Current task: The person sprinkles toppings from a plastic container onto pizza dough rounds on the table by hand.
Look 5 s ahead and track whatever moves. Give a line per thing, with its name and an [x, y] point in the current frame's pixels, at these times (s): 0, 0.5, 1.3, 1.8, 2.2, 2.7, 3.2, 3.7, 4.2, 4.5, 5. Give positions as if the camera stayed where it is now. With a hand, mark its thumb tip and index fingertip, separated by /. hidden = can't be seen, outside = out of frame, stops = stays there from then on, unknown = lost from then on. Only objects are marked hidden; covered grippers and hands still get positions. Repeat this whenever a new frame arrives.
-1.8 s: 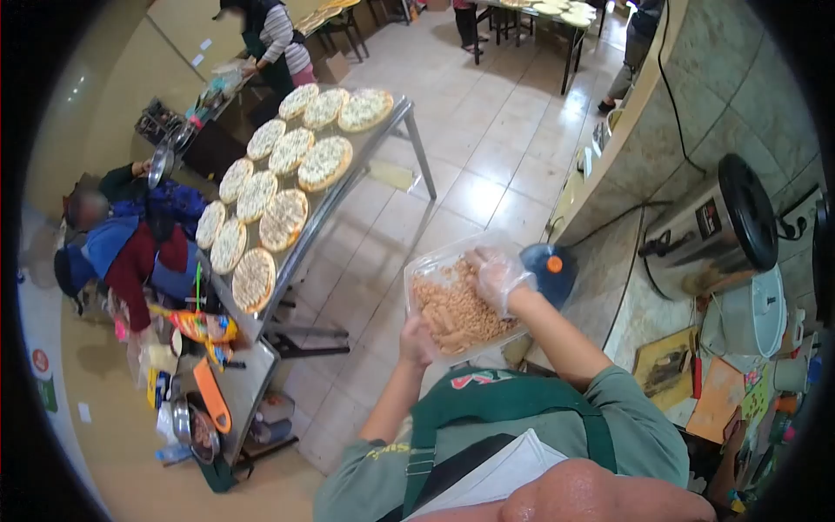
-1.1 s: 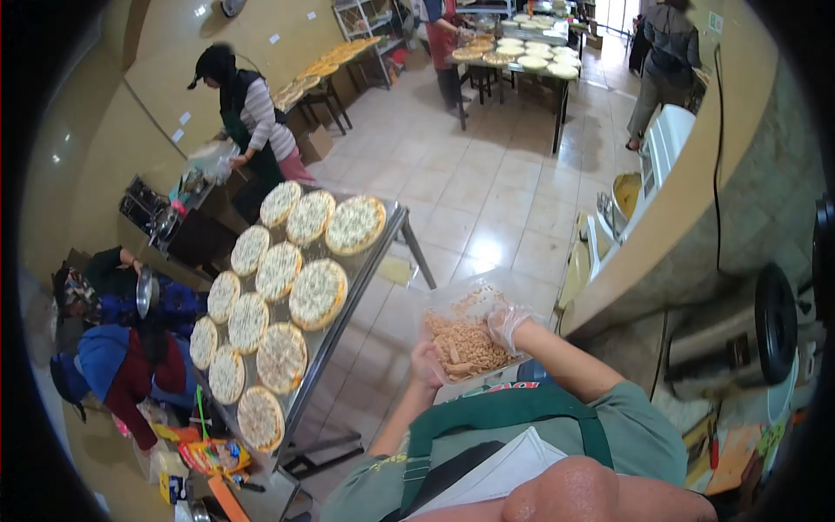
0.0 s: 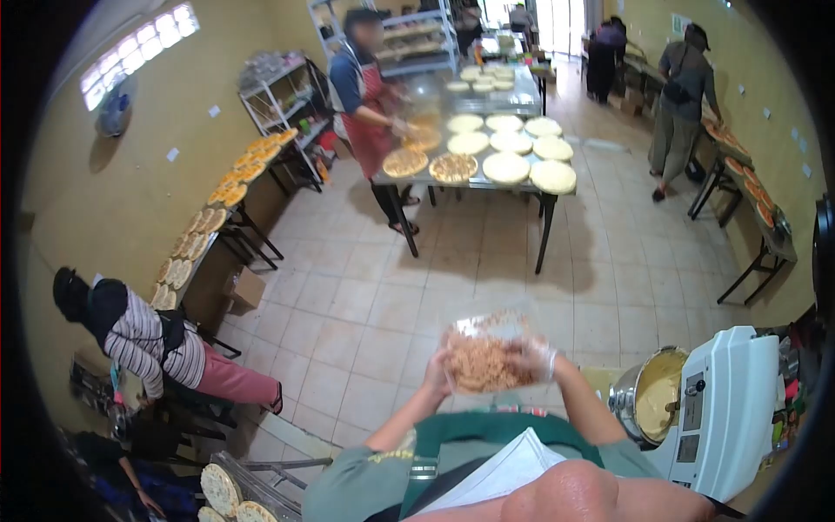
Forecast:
clear plastic container of diced sausage: [493, 350] [469, 218] [439, 163] [416, 180] [417, 179] [418, 177] [419, 177] [420, 177] [427, 158] [429, 158] [442, 150]
left hand: [452, 353]/[463, 338] [445, 225]/[443, 219] [421, 163]/[417, 167] [401, 179]/[393, 185] stops
right hand: [506, 362]/[502, 353] [489, 182]/[480, 188] [468, 134]/[463, 137] [452, 150]/[451, 152] [453, 144]/[452, 145] [455, 140]/[453, 141] [473, 138]/[473, 138] [474, 140]/[474, 140] [447, 141]/[441, 144] [450, 160]/[437, 163] [452, 130]/[449, 133]

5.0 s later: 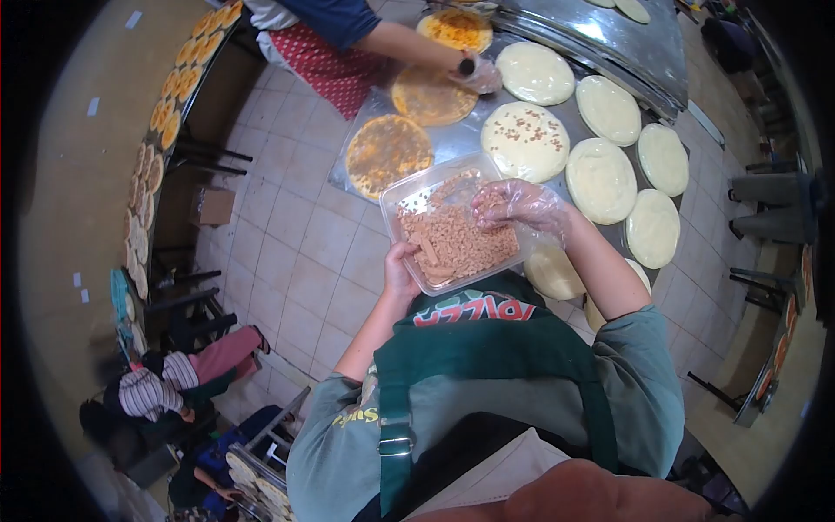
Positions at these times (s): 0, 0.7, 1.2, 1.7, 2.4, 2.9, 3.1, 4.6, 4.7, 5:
clear plastic container of diced sausage: [453, 224] [411, 248] [404, 257] [404, 260] [396, 264] [393, 264] [391, 263] [396, 250] [396, 247] [396, 255]
left hand: [413, 247]/[410, 213] [370, 286]/[361, 257] [363, 299]/[356, 271] [362, 302]/[354, 274] [357, 307]/[349, 279] [353, 307]/[347, 278] [352, 306]/[346, 278] [358, 287]/[346, 255] [358, 284]/[346, 251] [358, 286]/[353, 253]
right hand: [485, 217]/[477, 210] [535, 109]/[530, 110] [515, 112]/[513, 114] [515, 127]/[513, 125] [530, 143]/[527, 142] [519, 162]/[516, 162] [536, 138]/[533, 130] [438, 208]/[430, 201] [426, 220]/[420, 213] [418, 276]/[414, 269]

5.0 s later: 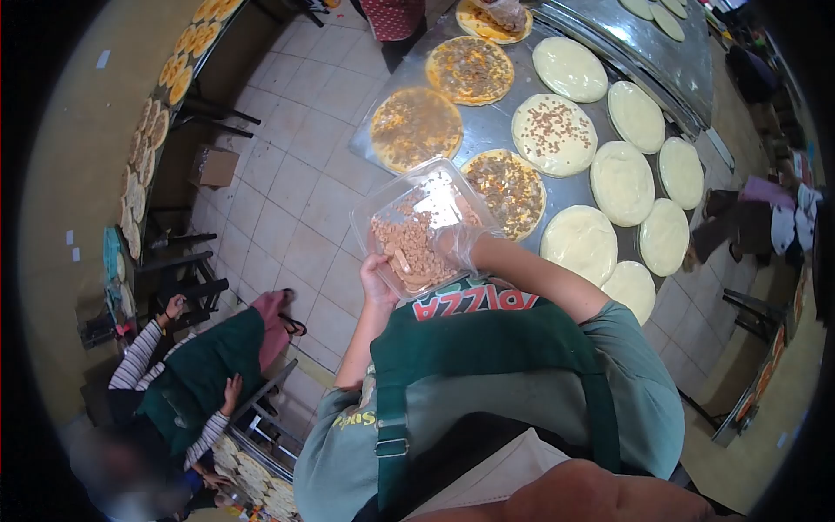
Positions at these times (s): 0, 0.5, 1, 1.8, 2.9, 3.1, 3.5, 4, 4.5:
clear plastic container of diced sausage: [424, 230] [455, 209] [423, 213] [419, 216] [412, 223] [413, 223] [416, 222] [425, 219] [423, 214]
left hand: [383, 258]/[378, 224] [405, 232]/[403, 197] [375, 247]/[371, 219] [372, 252]/[368, 223] [365, 263]/[361, 233] [367, 264]/[362, 234] [371, 260]/[366, 230] [378, 255]/[372, 223] [382, 244]/[375, 205]
right hand: [444, 253]/[440, 246] [516, 178]/[504, 173] [534, 145]/[533, 141] [563, 143]/[562, 137] [567, 158]/[567, 153] [578, 145]/[578, 140] [566, 161]/[565, 159] [563, 146]/[560, 137] [479, 190]/[481, 185]

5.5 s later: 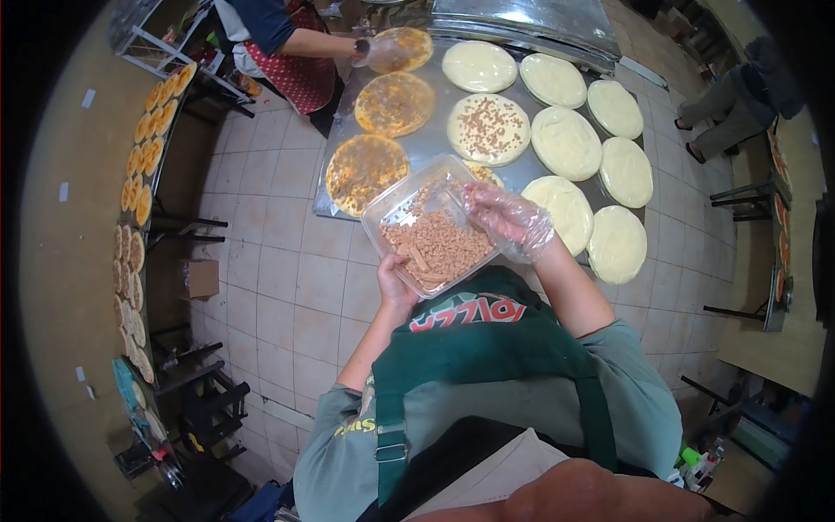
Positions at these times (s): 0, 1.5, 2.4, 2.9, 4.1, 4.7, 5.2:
clear plastic container of diced sausage: [434, 227] [395, 227] [384, 236] [385, 237] [438, 188] [407, 213] [401, 220]
left hand: [401, 257]/[404, 230] [364, 271]/[352, 248] [357, 283]/[343, 263] [358, 282]/[343, 262] [407, 216]/[394, 197] [377, 250]/[363, 233] [371, 259]/[359, 243]
right hand: [480, 196]/[469, 187] [524, 129]/[523, 128] [502, 101]/[501, 98] [500, 120]/[493, 120] [471, 152]/[461, 154] [475, 131]/[475, 129] [462, 126]/[457, 128]

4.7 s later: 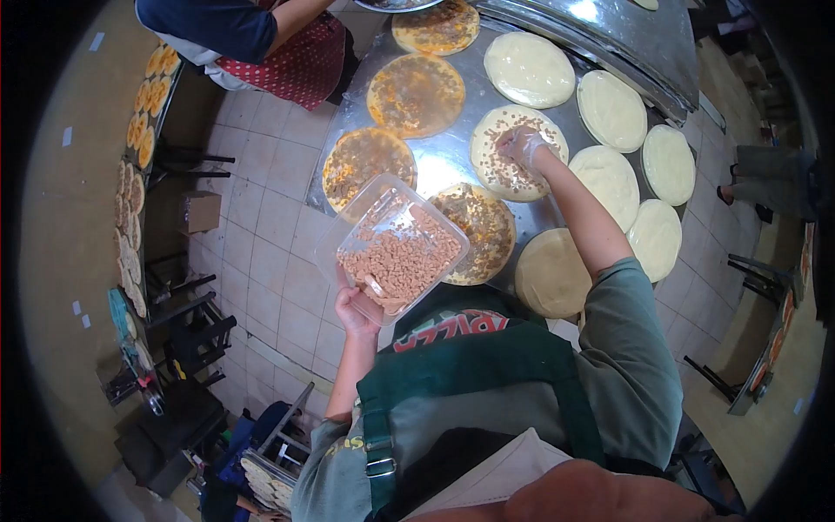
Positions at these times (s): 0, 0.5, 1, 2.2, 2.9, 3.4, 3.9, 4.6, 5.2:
clear plastic container of diced sausage: [395, 248] [387, 254] [384, 259] [385, 261] [391, 261] [393, 263] [404, 250] [420, 247] [394, 258]
left hand: [355, 291]/[346, 257] [347, 297]/[341, 267] [347, 304]/[335, 275] [348, 309]/[337, 278] [352, 309]/[341, 277] [354, 311]/[344, 277] [365, 296]/[359, 257] [374, 287]/[365, 250] [354, 302]/[345, 268]
right hand: [501, 152]/[501, 149] [487, 143]/[481, 142] [492, 134]/[482, 133] [505, 108]/[497, 106] [533, 112]/[527, 109] [540, 117]/[535, 113] [444, 278]/[447, 265] [526, 146]/[517, 144] [517, 161]/[513, 158]

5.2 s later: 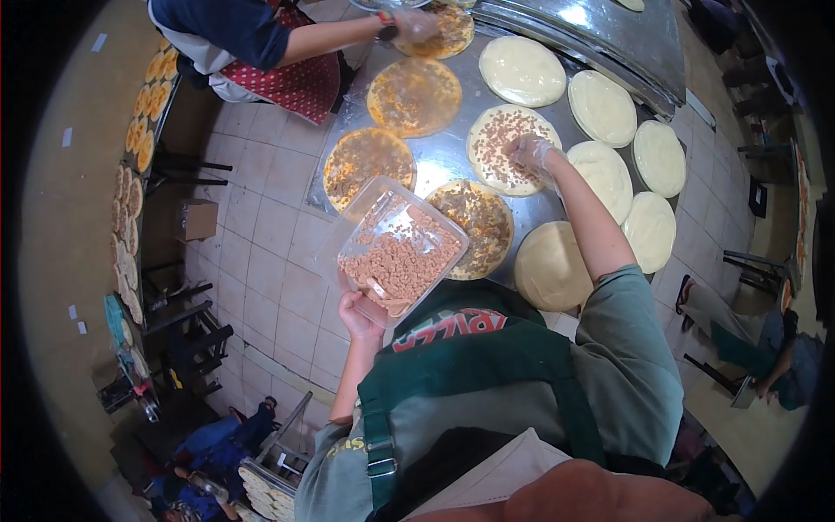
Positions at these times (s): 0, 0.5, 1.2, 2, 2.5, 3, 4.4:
clear plastic container of diced sausage: [397, 251] [389, 254] [386, 253] [382, 256] [380, 263] [376, 283] [519, 281]
left hand: [357, 294]/[347, 262] [349, 299]/[341, 268] [348, 301]/[338, 267] [345, 304]/[337, 272] [343, 308]/[335, 276] [342, 321]/[334, 288] [480, 309]/[468, 266]
right hand: [513, 158]/[509, 155] [511, 164]/[512, 163] [500, 147]/[496, 142] [550, 123]/[547, 122] [551, 126]/[545, 117] [499, 194]/[495, 181] [561, 289]/[549, 275]

